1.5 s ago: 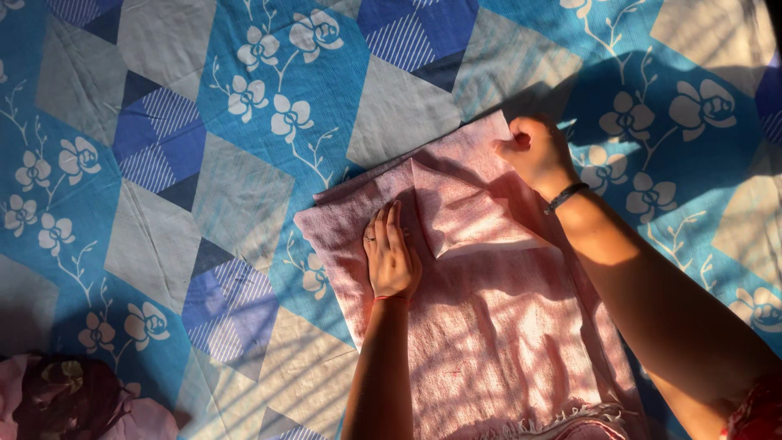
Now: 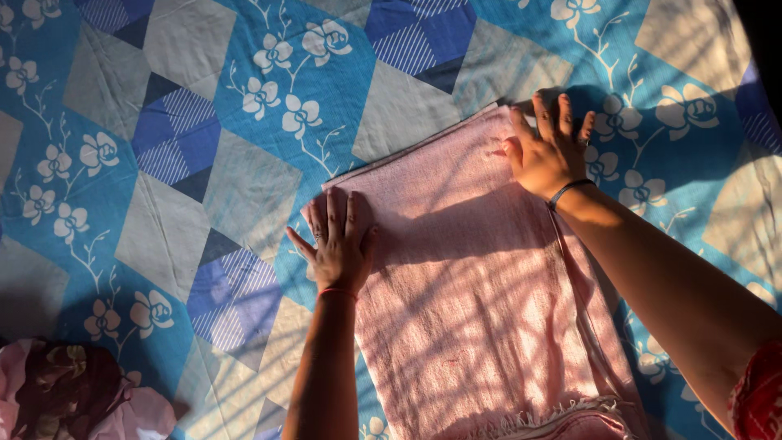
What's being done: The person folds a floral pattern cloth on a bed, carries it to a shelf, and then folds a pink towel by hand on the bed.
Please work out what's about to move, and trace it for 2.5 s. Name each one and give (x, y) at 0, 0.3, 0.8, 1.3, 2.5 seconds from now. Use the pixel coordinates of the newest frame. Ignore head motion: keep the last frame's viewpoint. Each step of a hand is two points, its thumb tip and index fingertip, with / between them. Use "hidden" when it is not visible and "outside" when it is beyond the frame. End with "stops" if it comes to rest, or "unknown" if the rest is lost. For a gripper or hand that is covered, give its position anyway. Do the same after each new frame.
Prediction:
pink fringed towel: (474, 287) (463, 283) (480, 312) (472, 317) (471, 290)
left hand: (379, 232)/(354, 196) (447, 307)/(426, 269) (451, 397)/(437, 356) (444, 395)/(451, 362) (360, 215)/(332, 195)
right hand: (503, 152)/(507, 118) (474, 312)/(468, 271) (541, 373)/(525, 338) (527, 403)/(517, 380) (485, 134)/(487, 114)

